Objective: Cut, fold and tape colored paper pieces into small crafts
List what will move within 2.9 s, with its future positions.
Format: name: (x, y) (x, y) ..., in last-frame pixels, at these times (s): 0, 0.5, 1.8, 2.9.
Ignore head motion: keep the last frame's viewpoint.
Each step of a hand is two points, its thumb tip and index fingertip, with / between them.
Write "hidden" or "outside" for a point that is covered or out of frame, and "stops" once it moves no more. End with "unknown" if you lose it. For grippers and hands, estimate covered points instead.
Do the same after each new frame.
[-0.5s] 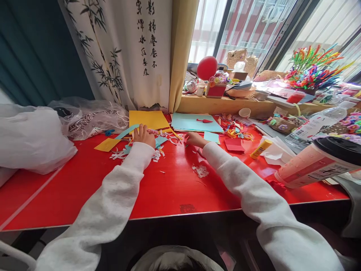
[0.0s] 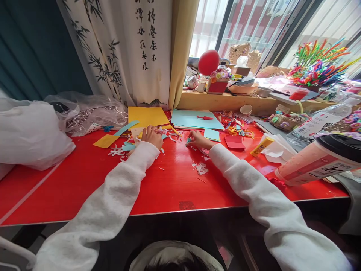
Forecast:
small pink paper craft: (158, 131) (168, 126) (168, 131) (172, 134)
left hand: (162, 139)/(162, 137) (184, 131)/(182, 136) (181, 135)/(182, 140) (190, 141)/(188, 140)
right hand: (187, 144)/(189, 138) (186, 142)/(188, 138) (191, 145)/(188, 139) (199, 139)/(195, 137)

